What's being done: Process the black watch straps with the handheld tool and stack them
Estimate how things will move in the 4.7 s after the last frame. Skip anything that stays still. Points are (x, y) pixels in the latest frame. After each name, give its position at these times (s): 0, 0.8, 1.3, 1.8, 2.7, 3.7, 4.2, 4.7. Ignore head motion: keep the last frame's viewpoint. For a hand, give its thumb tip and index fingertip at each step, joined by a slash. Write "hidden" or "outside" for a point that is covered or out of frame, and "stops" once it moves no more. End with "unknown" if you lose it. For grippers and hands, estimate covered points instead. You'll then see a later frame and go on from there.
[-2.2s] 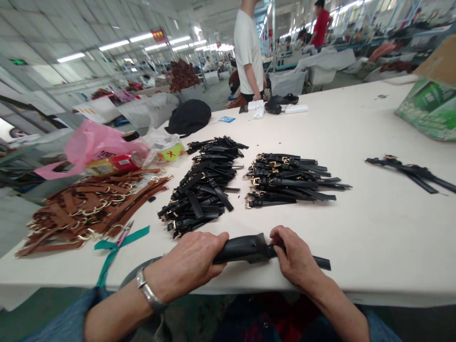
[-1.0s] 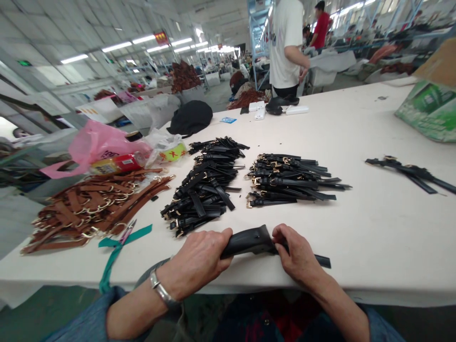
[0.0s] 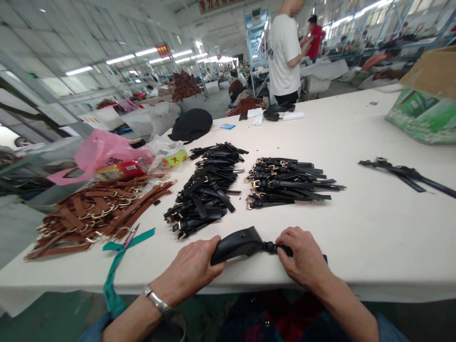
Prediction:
black handheld electric trimmer: (234, 245) (239, 248) (246, 252) (251, 250) (253, 240) (235, 243) stops
left hand: (219, 262)/(219, 255) (226, 266)/(224, 259) (228, 264)/(232, 256) (233, 262)/(236, 254) (240, 252)/(239, 245) (221, 255)/(222, 249) (221, 261)/(222, 252) (221, 262)/(222, 251)
right hand: (281, 248)/(276, 246) (278, 257)/(272, 239) (286, 259)/(280, 244) (288, 261)/(282, 239) (291, 260)/(283, 240) (291, 259)/(284, 244) (288, 259)/(288, 256) (278, 254)/(277, 249)

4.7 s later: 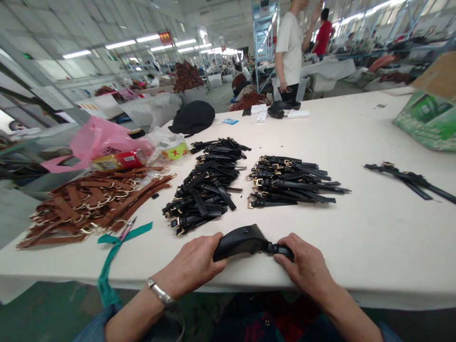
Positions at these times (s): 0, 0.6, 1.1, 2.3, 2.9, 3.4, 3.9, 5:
black handheld electric trimmer: (235, 242) (226, 249) (219, 252) (248, 264) (248, 264) (247, 264) (262, 251) (255, 253)
black strap with gold buckle: (291, 253) (332, 224) (441, 198) stops
black strap with gold buckle: hidden (275, 203) (275, 203) (313, 259) (315, 263) (315, 259) stops
left hand: (222, 261)/(223, 250) (215, 265)/(213, 257) (211, 270)/(207, 265) (238, 283)/(235, 274) (236, 286)/(233, 262) (236, 283)/(232, 266) (252, 268)/(247, 256) (242, 272)/(240, 258)
right hand: (280, 255)/(279, 250) (326, 226)/(325, 218) (287, 212)/(278, 205) (298, 261)/(291, 254) (303, 266)/(296, 258) (307, 266)/(297, 256) (302, 262)/(296, 255) (305, 257)/(302, 260)

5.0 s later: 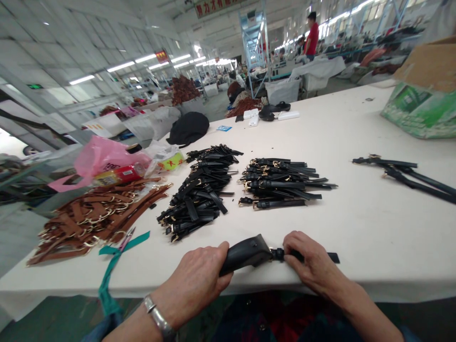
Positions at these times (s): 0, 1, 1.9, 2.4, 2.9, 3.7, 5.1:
black handheld electric trimmer: (241, 255) (252, 254) (244, 254) (245, 254) (242, 246) (247, 250) (264, 254)
left hand: (227, 273)/(228, 260) (238, 267)/(238, 260) (230, 268)/(232, 262) (233, 266)/(233, 260) (233, 263)/(231, 258) (236, 265)/(234, 256) (245, 267)/(248, 260)
right hand: (291, 255)/(288, 258) (287, 246)/(285, 249) (290, 253)/(286, 247) (292, 253)/(287, 248) (292, 251)/(287, 248) (295, 257)/(286, 254) (302, 263)/(295, 256)

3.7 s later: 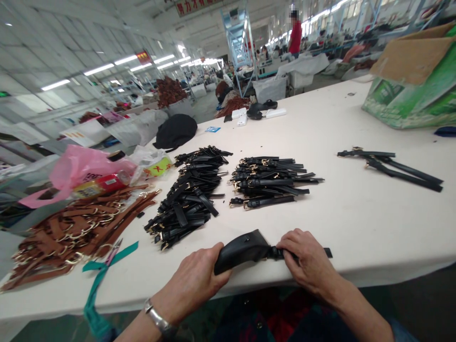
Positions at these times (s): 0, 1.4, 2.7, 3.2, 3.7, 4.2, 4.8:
black handheld electric trimmer: (238, 252) (254, 254) (257, 243) (245, 246) (239, 248) (229, 266) (258, 263)
left hand: (227, 268)/(225, 259) (235, 270)/(238, 262) (242, 256)/(240, 248) (234, 262)/(231, 257) (228, 267)/(224, 258) (216, 290)/(215, 273) (242, 284)/(239, 272)
right hand: (286, 254)/(277, 251) (293, 259)/(285, 253) (297, 255)/(287, 250) (292, 256)/(286, 251) (291, 258)/(287, 256) (290, 260)/(287, 265) (298, 261)/(291, 261)

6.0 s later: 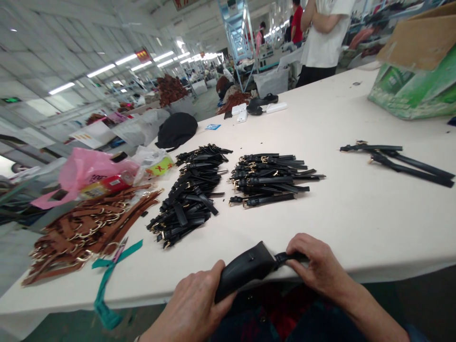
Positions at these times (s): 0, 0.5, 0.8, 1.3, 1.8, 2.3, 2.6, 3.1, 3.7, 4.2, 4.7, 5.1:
black handheld electric trimmer: (242, 271) (231, 269) (249, 270) (232, 258) (233, 263) (235, 259) (235, 259) (236, 258) (209, 266) (215, 273) (235, 265) (236, 265)
black strap with gold buckle: (296, 256) (292, 258) (295, 257) (290, 258) (289, 249) (291, 250) (289, 250) (289, 250) (380, 169) stops
black strap with gold buckle: (269, 199) (269, 199) (269, 199) (269, 199) (269, 199) (269, 199) (269, 199) (269, 199) (269, 200) (278, 227) (289, 245) (293, 247)
left hand: (227, 295)/(225, 270) (220, 293)/(217, 274) (237, 293)/(234, 273) (226, 279)/(219, 270) (224, 285)/(219, 270) (227, 280)/(221, 264) (228, 280)/(222, 261) (228, 280)/(223, 267) (201, 287)/(198, 280) (207, 297)/(204, 287) (224, 290)/(218, 266) (224, 289)/(217, 264)
right hand: (290, 260)/(290, 259) (291, 261)/(291, 261) (293, 261)/(290, 260) (289, 260)/(290, 260) (282, 246)/(280, 250) (289, 254)/(287, 252) (280, 254)/(278, 250) (277, 253)/(277, 248) (292, 191)/(287, 184) (262, 231)/(258, 227) (272, 252)/(265, 248) (273, 253)/(266, 247)

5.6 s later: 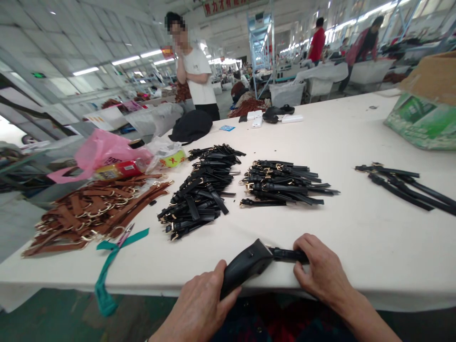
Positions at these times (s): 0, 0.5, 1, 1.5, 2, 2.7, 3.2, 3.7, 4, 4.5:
black handheld electric trimmer: (244, 266) (258, 256) (243, 263) (252, 245) (261, 246) (236, 275) (253, 266) (261, 276) (270, 269) (273, 267)
left hand: (231, 290)/(225, 265) (248, 279)/(242, 258) (235, 280)/(230, 262) (245, 262)/(236, 254) (252, 264)/(245, 256) (226, 298)/(221, 280) (244, 286)/(239, 269) (237, 296)/(246, 282) (246, 286)/(253, 272) (253, 282)/(256, 271)
right hand: (300, 263)/(295, 256) (300, 263)/(293, 258) (300, 263)/(293, 258) (299, 262)/(293, 256) (300, 262)/(293, 255) (297, 272)/(287, 264) (296, 270)/(288, 263) (302, 273)/(288, 255) (304, 270)/(290, 247) (306, 268)/(292, 246)

